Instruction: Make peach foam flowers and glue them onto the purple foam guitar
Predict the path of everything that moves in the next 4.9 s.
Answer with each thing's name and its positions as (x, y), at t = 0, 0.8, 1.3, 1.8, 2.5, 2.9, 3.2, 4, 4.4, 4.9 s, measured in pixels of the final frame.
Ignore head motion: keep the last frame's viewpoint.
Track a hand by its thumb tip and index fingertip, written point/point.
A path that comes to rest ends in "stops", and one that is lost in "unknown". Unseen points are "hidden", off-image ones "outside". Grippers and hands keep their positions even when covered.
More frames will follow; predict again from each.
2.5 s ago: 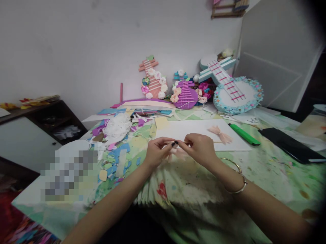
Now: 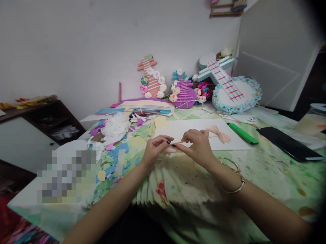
peach foam petal piece: (172, 148) (173, 146) (173, 144) (174, 143) (174, 143) (173, 142) (174, 142) (170, 150) stops
left hand: (170, 142)/(172, 147) (172, 143)/(173, 145) (171, 142)/(171, 139) (173, 144)/(170, 135) (173, 145)/(172, 138) (171, 144)/(169, 135) (170, 144)/(169, 136) (166, 137)/(170, 140) (168, 141)/(170, 140) (169, 145)/(171, 146)
right hand: (175, 143)/(185, 145) (179, 140)/(183, 143) (179, 139)/(183, 142) (180, 138)/(184, 142) (180, 137)/(185, 141) (181, 136)/(186, 140) (181, 135)/(186, 140) (176, 142)/(181, 143) stops

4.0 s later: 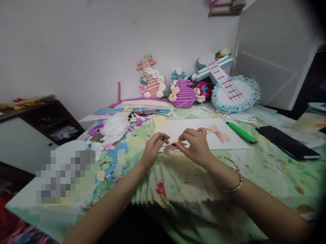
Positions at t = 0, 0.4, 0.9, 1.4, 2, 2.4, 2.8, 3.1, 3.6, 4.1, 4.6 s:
peach foam petal piece: (170, 149) (170, 149) (170, 147) (170, 145) (172, 144) (172, 141) stops
left hand: (165, 137)/(170, 139) (168, 140)/(170, 139) (168, 145)/(171, 145) (170, 146)/(175, 144) (170, 146)/(175, 142) (169, 143)/(169, 141) (170, 144)/(171, 142) (169, 142)/(170, 142) (169, 143)/(166, 144) (170, 143)/(171, 142) (168, 144)/(171, 144)

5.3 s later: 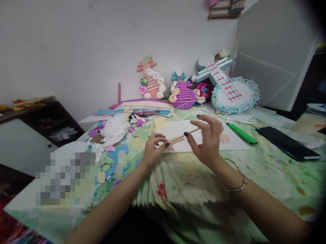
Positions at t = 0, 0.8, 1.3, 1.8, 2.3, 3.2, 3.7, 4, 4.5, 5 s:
peach foam petal piece: (172, 143) (177, 151) (179, 150) (179, 149) (179, 149) (180, 150) (181, 152) (181, 152) (180, 152) (178, 151)
thin wooden stick: (187, 134) (187, 120) (182, 118) (175, 119) (175, 118) (179, 118) (187, 124) (187, 124) (188, 128) (202, 123)
left hand: (168, 143)/(168, 143) (173, 146)/(175, 144) (172, 146)/(175, 144) (171, 146)/(172, 143) (172, 147)/(172, 144) (173, 149)/(173, 146) (175, 153)/(175, 151) (176, 154)/(175, 152) (174, 150)/(175, 147) (174, 150)/(175, 148)
right hand: (187, 134)/(190, 124) (177, 140)/(177, 144) (178, 140)/(180, 142) (180, 141)/(180, 143) (179, 142)/(181, 144) (182, 137)/(178, 138) (179, 141)/(177, 142) (179, 141)/(177, 141) (180, 138)/(180, 140) (198, 124)/(198, 127)

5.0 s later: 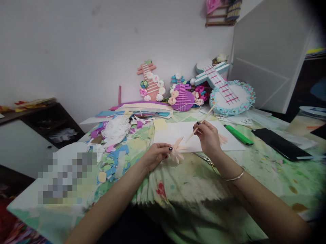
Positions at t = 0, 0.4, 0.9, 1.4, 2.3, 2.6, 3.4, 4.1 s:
peach foam petal piece: (177, 151) (174, 147) (172, 148) (173, 147) (173, 144) (172, 146) (171, 149) (168, 147)
thin wooden stick: (200, 125) (184, 131) (180, 134) (184, 132) (182, 135) (184, 133) (178, 135) (189, 130)
left hand: (172, 150)/(173, 148) (170, 147)/(170, 146) (170, 151)/(172, 140) (174, 145)/(174, 139) (169, 147)/(174, 142) (173, 147)/(174, 143) (172, 145)/(173, 142) (169, 141)/(171, 142)
right hand: (196, 126)/(196, 128) (182, 139)/(181, 141) (175, 144)/(176, 148) (176, 143)/(178, 148) (175, 146)/(176, 149) (177, 145)/(176, 148) (176, 142)/(175, 149) (183, 133)/(176, 138)

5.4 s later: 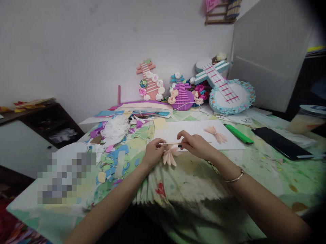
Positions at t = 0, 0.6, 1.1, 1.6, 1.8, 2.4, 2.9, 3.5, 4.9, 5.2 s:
thin wooden stick: (189, 144) (188, 142) (188, 143) (189, 143) (190, 142) (189, 136) stops
left hand: (168, 145)/(168, 145) (170, 142)/(168, 144) (171, 145)/(171, 142) (171, 145)/(170, 144) (171, 144)/(169, 145) (171, 146)/(171, 146) (171, 149)/(172, 149) (173, 148)/(173, 144) (174, 146)/(177, 145) (174, 146)/(177, 146)
right hand: (182, 144)/(178, 140) (187, 144)/(175, 139) (185, 144)/(175, 140) (183, 145)/(170, 142) (183, 145)/(170, 143) (180, 141)/(176, 142) (175, 145)/(176, 145) (174, 145)/(179, 143) (174, 142)/(178, 143) (174, 142)/(178, 145)

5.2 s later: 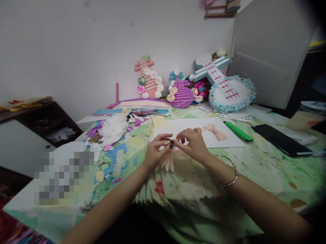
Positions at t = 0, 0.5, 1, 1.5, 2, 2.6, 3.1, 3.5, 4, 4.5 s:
peach foam petal piece: (169, 155) (169, 154) (170, 154) (170, 153) (169, 151) (169, 147) (168, 148) (169, 144) stops
left hand: (173, 145)/(176, 144) (171, 142)/(175, 145) (173, 144)/(175, 142) (173, 145)/(175, 140) (172, 146)/(174, 141) (170, 145)/(174, 140) (170, 145)/(173, 142) (168, 145)/(171, 139) (168, 145)/(173, 141) (169, 146)/(174, 143)

